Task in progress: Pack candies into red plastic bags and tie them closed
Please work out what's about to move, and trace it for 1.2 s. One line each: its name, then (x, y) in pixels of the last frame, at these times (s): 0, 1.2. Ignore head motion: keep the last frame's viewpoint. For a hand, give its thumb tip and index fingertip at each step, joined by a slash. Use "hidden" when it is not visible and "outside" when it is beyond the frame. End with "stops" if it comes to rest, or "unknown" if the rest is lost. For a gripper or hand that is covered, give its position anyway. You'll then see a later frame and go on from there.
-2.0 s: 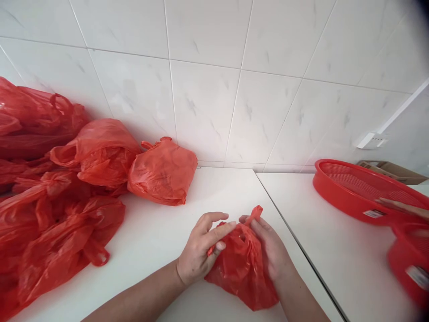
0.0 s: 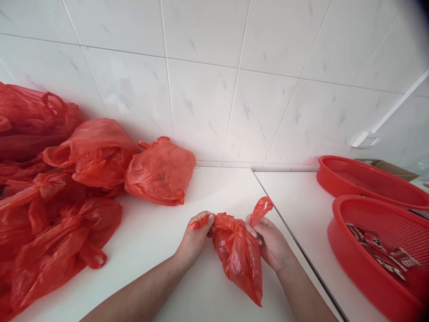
small red plastic bag of candies: (238, 255) (232, 272)
left hand: (215, 213)/(213, 231) (229, 233)/(229, 239)
right hand: (250, 218)/(253, 233) (236, 227)/(232, 234)

